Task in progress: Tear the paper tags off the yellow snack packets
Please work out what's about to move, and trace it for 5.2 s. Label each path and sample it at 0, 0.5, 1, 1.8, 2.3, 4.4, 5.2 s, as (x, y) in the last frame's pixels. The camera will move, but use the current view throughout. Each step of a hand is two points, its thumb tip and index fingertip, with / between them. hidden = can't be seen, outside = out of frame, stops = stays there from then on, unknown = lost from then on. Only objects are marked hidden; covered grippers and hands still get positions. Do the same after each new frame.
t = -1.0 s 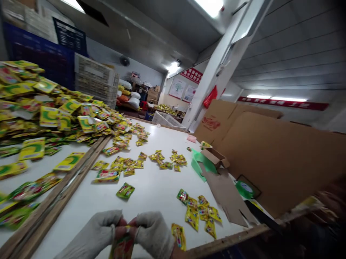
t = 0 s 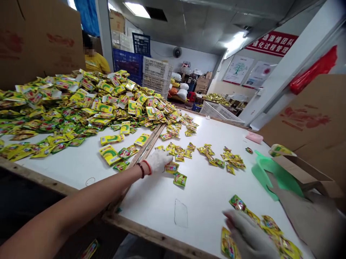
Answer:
yellow-green snack box: (171, 168) (176, 204) (174, 219) (178, 221) (178, 223) hidden hidden
yellow-green snack box: hidden hidden hidden (104, 152) (104, 152) (103, 150) (180, 220)
left hand: (167, 167)/(169, 164) (175, 194)/(172, 185) (177, 205)/(182, 204) (182, 203)/(181, 207) (180, 204)/(177, 213) (111, 155)/(108, 153) (176, 212)/(177, 201)
right hand: (218, 215)/(212, 204) (181, 208)/(180, 195) (185, 213)/(183, 201) (188, 204)/(181, 203) (187, 206)/(182, 209) unknown

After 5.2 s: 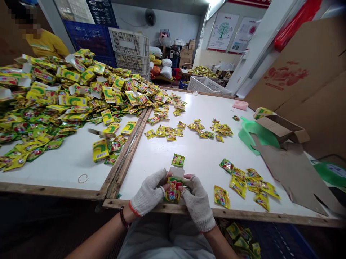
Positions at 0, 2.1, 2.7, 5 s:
yellow-green snack box: (101, 150) (101, 150) (101, 150) (109, 147)
right hand: (181, 185)/(182, 177) (182, 186)/(180, 178) (176, 183)/(172, 182) unknown

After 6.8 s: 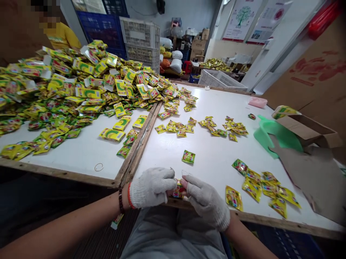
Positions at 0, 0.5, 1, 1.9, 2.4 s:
yellow-green snack box: (112, 135) (115, 137) (151, 164) (185, 186) (185, 190)
left hand: (172, 191)/(175, 192) (120, 138)/(120, 134) (153, 163)/(148, 164) (182, 179)/(183, 171) (182, 176)/(183, 173)

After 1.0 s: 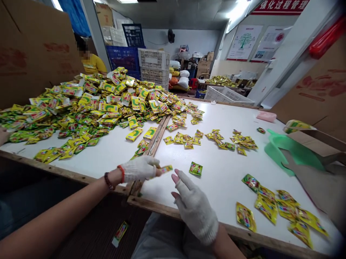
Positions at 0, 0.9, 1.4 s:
yellow-green snack box: (162, 170) (192, 195) (192, 198)
left hand: (162, 171)/(158, 172) (189, 190)/(190, 182) (189, 186)/(190, 184)
right hand: (179, 193)/(170, 177) (199, 195)/(200, 186) (198, 187)/(193, 185)

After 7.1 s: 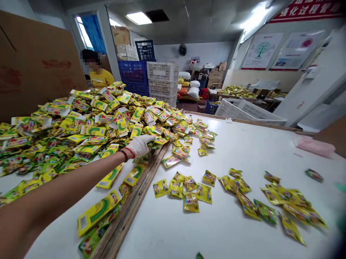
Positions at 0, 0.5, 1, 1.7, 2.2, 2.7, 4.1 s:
handful of green snack packets: hidden (181, 257) (162, 212) stops
yellow-green snack box: hidden hidden hidden hidden (189, 151) (185, 153) (199, 203)
left hand: (151, 146)/(154, 139) outside/(189, 230) (177, 137)/(178, 130) (163, 130)/(154, 127) (150, 129)/(143, 129) (185, 144)/(183, 138) outside

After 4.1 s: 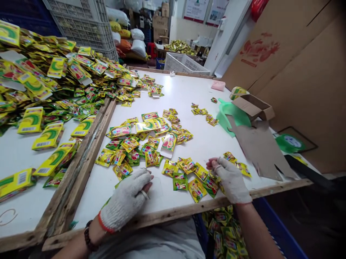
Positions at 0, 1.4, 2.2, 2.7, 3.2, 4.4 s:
watermelon-print snack box: (168, 143) (168, 143) (168, 143) (175, 142) (180, 154) (177, 190)
bunch of yellow and green snack packets: hidden (188, 175) (183, 173) (197, 175) (208, 172) hidden
left hand: (148, 183)/(154, 185) (176, 172)/(171, 174) (174, 172)/(169, 171) (178, 156)/(185, 154) (175, 159)/(185, 149) (172, 192)/(179, 177)
right hand: (211, 161)/(208, 161) (193, 174)/(193, 178) (186, 172)/(185, 173) (194, 172)/(193, 170) (211, 167)/(207, 167) (186, 188)/(185, 196)

